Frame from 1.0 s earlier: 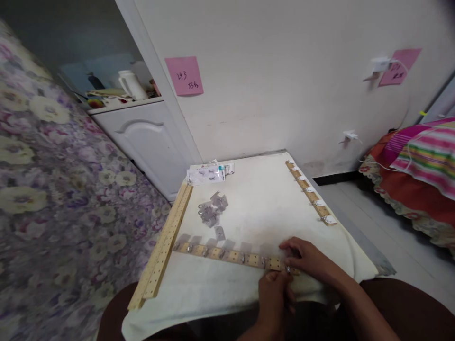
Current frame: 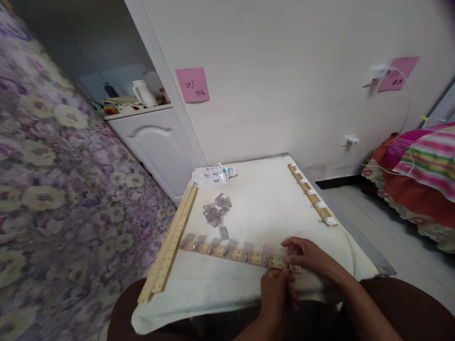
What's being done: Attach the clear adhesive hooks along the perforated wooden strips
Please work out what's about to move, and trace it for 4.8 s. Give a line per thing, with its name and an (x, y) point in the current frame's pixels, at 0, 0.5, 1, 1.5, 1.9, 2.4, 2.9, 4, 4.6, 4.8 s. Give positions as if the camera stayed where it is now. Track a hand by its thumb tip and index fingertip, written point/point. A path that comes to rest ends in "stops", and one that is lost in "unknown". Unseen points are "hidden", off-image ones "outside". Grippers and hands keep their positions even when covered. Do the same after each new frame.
left hand: (290, 266)/(293, 281) (292, 294)/(293, 306) (191, 266)/(192, 262) (191, 256)/(195, 256) (191, 256)/(195, 258) (191, 258)/(195, 259) (190, 260)/(195, 260) (185, 262)/(188, 262) (190, 263)/(191, 264) (189, 262)/(191, 263)
right hand: (291, 259)/(283, 247) (291, 247)/(288, 245) (290, 251)/(288, 247) (289, 251)/(289, 248) (289, 248)/(290, 245) (211, 239)/(206, 238) (201, 248)/(198, 246) (233, 223)/(232, 224) (251, 258)/(248, 257) (238, 267)/(237, 258)

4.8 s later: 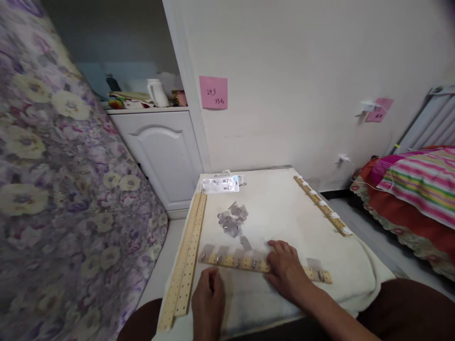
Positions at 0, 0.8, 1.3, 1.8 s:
left hand: (219, 273)/(218, 274) (218, 274)/(218, 274) (233, 293)/(236, 287) (253, 283)/(254, 269)
right hand: (272, 276)/(270, 266) (268, 274)/(265, 265) (269, 270)/(259, 264) (265, 270)/(257, 263)

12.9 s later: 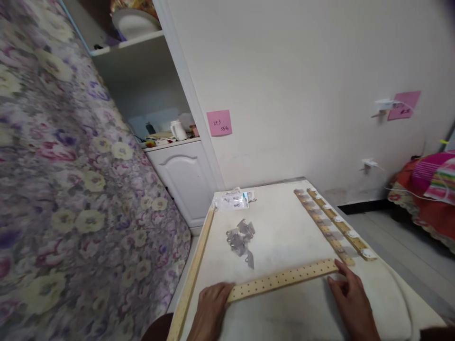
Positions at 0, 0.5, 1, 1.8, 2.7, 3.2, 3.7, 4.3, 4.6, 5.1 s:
clear adhesive hook: (250, 260) (250, 260) (250, 260) (245, 259) (233, 269) (214, 285) (215, 288) (213, 294) stops
left hand: (227, 301)/(235, 287) (227, 292)/(235, 278) (225, 293)/(226, 279) (212, 291)/(213, 276) (204, 297)/(208, 289) (204, 296)/(209, 291) (204, 304)/(208, 297) (213, 308)/(209, 298) (210, 304)/(211, 298) (208, 302)/(211, 301)
right hand: (334, 276)/(338, 262) (341, 285)/(342, 272) (341, 284)/(340, 271) (248, 257)/(250, 253) (235, 264)/(238, 266) (221, 279)/(221, 282) (219, 275)/(223, 276) (222, 279)/(220, 280) stops

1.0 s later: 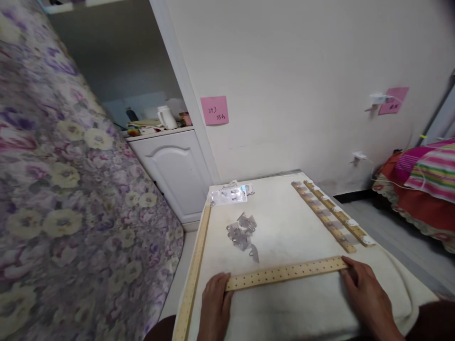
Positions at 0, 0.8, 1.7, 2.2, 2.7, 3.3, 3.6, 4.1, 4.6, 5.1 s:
clear adhesive hook: (254, 253) (249, 253) (238, 265) (220, 284) (219, 287) (217, 293) (217, 291) stops
left hand: (230, 290)/(230, 276) (216, 290)/(216, 273) (209, 298)/(213, 289) (209, 297)/(213, 291) (209, 305)/(213, 297) (219, 308)/(213, 297) (216, 304)/(215, 298) (213, 302)/(216, 300) (213, 299)/(217, 303) (214, 300)/(216, 306)
right hand: (345, 270)/(342, 258) (252, 251)/(254, 247) (240, 260)/(243, 261) (228, 277)/(228, 280) (224, 272)/(228, 274) (225, 276)/(224, 278) (225, 275)/(224, 278) (226, 274)/(224, 277) (225, 274)/(223, 277) (223, 283)/(222, 275)

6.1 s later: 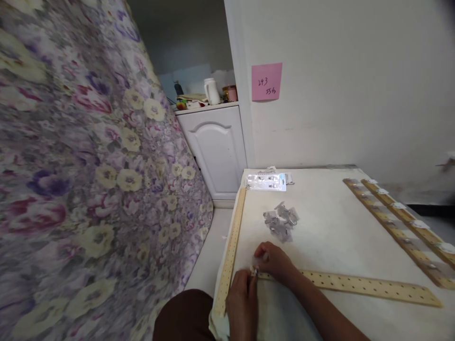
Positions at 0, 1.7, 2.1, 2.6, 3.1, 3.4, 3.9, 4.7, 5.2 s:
clear adhesive hook: hidden (285, 229) (288, 254) (292, 293) (294, 291) (287, 283) (277, 272) stops
left hand: (255, 276)/(255, 284) (252, 276)/(248, 270) (266, 292)/(264, 289) (283, 294)/(286, 307) (294, 305)/(286, 307) (291, 297)/(284, 304) (283, 281)/(283, 291) (280, 276)/(282, 288) (279, 278)/(282, 287)
right hand: (259, 268)/(257, 258) (293, 232)/(291, 232) (302, 261)/(301, 265) (316, 300)/(308, 303) (309, 289)/(301, 285) (298, 275)/(290, 272) (285, 264)/(278, 262) stops

